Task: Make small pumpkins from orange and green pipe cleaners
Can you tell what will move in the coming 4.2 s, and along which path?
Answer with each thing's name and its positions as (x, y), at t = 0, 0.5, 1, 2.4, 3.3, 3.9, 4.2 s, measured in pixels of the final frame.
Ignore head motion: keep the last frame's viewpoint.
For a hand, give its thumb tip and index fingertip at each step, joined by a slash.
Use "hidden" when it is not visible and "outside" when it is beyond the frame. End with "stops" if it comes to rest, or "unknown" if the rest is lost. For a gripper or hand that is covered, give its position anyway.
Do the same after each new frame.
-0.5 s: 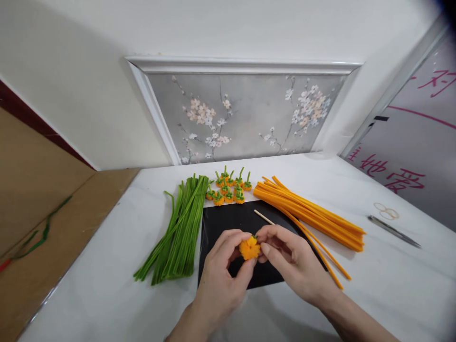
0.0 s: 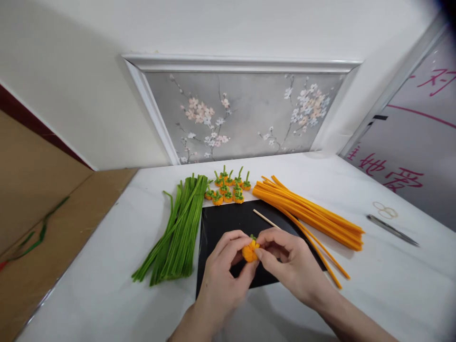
small orange pipe cleaner pumpkin with green stem: (251, 251) (251, 243) (252, 252) (249, 252) (251, 246) (248, 240) (242, 235)
left hand: (251, 259)/(257, 245) (253, 254)/(248, 232) (250, 249)/(252, 240) (253, 254)/(254, 256) (247, 244)/(250, 235) (246, 247)/(241, 230) (234, 243)/(235, 231)
right hand: (257, 251)/(255, 251) (263, 246)/(255, 241) (259, 251)/(262, 269) (261, 254)/(249, 251) (260, 249)/(255, 238) (271, 229)/(263, 226) (256, 246)/(253, 240)

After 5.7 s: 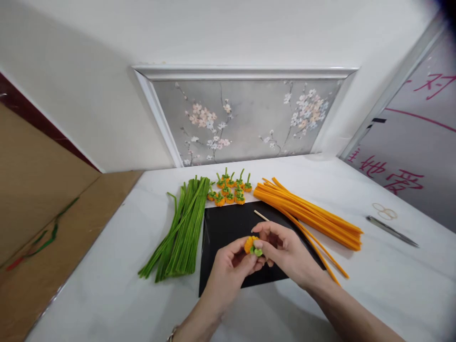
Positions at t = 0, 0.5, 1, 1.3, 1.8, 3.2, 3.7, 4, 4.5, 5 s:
small orange pipe cleaner pumpkin with green stem: (252, 246) (249, 242) (251, 245) (251, 244) (254, 253) (243, 192) (246, 188) stops
left hand: (262, 251)/(263, 241) (252, 245)/(254, 236) (257, 246)/(260, 236) (252, 242)/(251, 227) (257, 245)/(262, 241) (245, 236)/(246, 236) (247, 238)/(246, 236) (250, 239)/(245, 235) (255, 241)/(252, 238) (265, 230)/(265, 230)
right hand: (252, 240)/(252, 235) (259, 247)/(251, 248) (262, 245)/(249, 243) (265, 246)/(253, 238) (265, 246)/(255, 254) (243, 186)/(238, 188) (250, 181)/(243, 177) (275, 201)/(266, 201) (280, 249)/(264, 244) (276, 247)/(264, 245)

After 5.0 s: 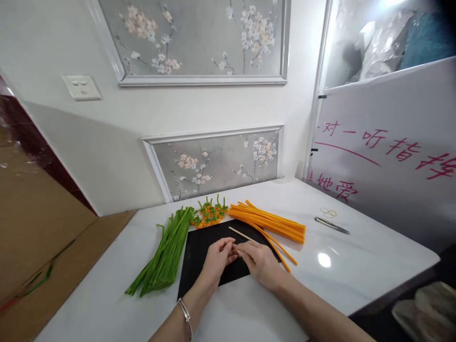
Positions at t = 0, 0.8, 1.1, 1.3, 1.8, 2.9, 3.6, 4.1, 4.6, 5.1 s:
pair of orange pipe cleaners: (271, 241) (271, 241) (260, 243) (252, 248) (215, 267) (211, 241) (214, 243) (214, 245) (207, 248) (205, 243)
left hand: (235, 242)/(236, 242) (234, 244)/(237, 245) (237, 245)/(239, 246) (233, 243)/(237, 244) (217, 236)/(219, 237) (229, 242)/(236, 248) (232, 245)/(236, 255) (231, 245)/(237, 258) (229, 242)/(233, 258) (232, 242)/(235, 251)
right hand: (241, 251)/(233, 253) (259, 231)/(263, 235) (261, 231)/(263, 237) (257, 236)/(262, 244) (242, 263)/(249, 269) (237, 240)/(237, 245) (235, 248)/(237, 252) (232, 247)/(234, 249) (236, 247)/(227, 254) (239, 242)/(226, 247)

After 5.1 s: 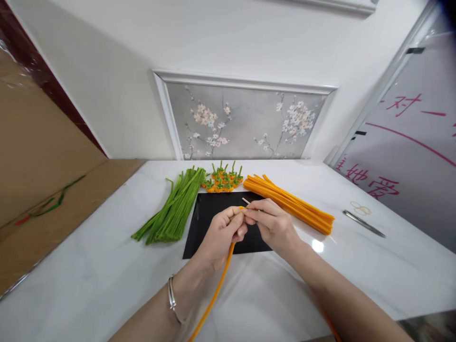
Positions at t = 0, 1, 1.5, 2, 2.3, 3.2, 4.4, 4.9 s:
pair of orange pipe cleaners: (242, 209) (244, 214) (245, 218) (247, 216) (242, 222) (245, 219) (250, 223) (242, 217)
left hand: (248, 212)/(250, 222) (245, 218)/(250, 228) (242, 222)/(250, 229) (244, 221)/(252, 227) (248, 222)/(246, 232) (241, 222)/(245, 232) (235, 226)/(244, 233) (240, 218)/(239, 227)
right hand: (255, 213)/(240, 216) (251, 213)/(248, 215) (247, 217)/(249, 225) (252, 214)/(247, 221) (255, 220)/(239, 218) (254, 215)/(245, 214) (255, 222)/(256, 231) (255, 215)/(247, 213)

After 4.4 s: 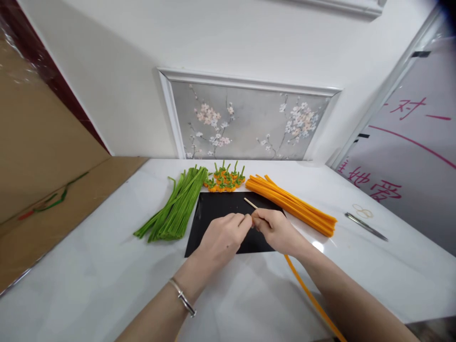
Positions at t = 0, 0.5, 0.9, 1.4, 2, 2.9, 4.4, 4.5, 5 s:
pair of orange pipe cleaners: (252, 222) (245, 217) (240, 220) (244, 221) (252, 218) (250, 218) (252, 220) (252, 219) (256, 213)
left hand: (238, 225)/(246, 232) (243, 217)/(241, 226) (243, 228)/(238, 229) (248, 220)/(246, 233) (241, 223)/(250, 225) (252, 221)/(252, 235) (242, 222)/(247, 229) (243, 223)/(247, 228) (241, 213)/(243, 221)
right hand: (258, 221)/(258, 230) (258, 215)/(249, 213) (252, 225)/(239, 225) (255, 218)/(251, 226) (255, 216)/(256, 227) (256, 215)/(254, 222) (257, 218)/(258, 229) (255, 217)/(257, 228) (259, 212)/(261, 215)

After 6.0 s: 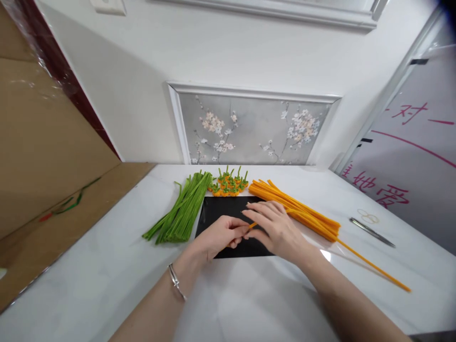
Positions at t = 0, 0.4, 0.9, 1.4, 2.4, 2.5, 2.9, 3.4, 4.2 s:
pair of orange pipe cleaners: (286, 212) (289, 218) (311, 209) (314, 209) (312, 205) (313, 204) (316, 203) (309, 206) (300, 215)
wooden stick: (249, 203) (249, 203) (249, 203) (254, 217) (259, 232) (265, 236) (275, 251) (272, 227) (256, 210)
left hand: (253, 230)/(248, 239) (251, 232)/(249, 238) (243, 218)/(242, 226) (233, 211)/(237, 211) (247, 220)/(252, 232) (250, 228)/(253, 235) (257, 243)/(259, 247) (259, 232)/(258, 235) (243, 212)/(249, 213)
right hand: (250, 230)/(243, 215) (243, 232)/(238, 220) (268, 215)/(265, 216) (274, 217)/(268, 218) (269, 217)/(260, 223) (270, 219)/(263, 225) (268, 217)/(262, 222) (257, 232)/(248, 225) (251, 236)/(247, 236)

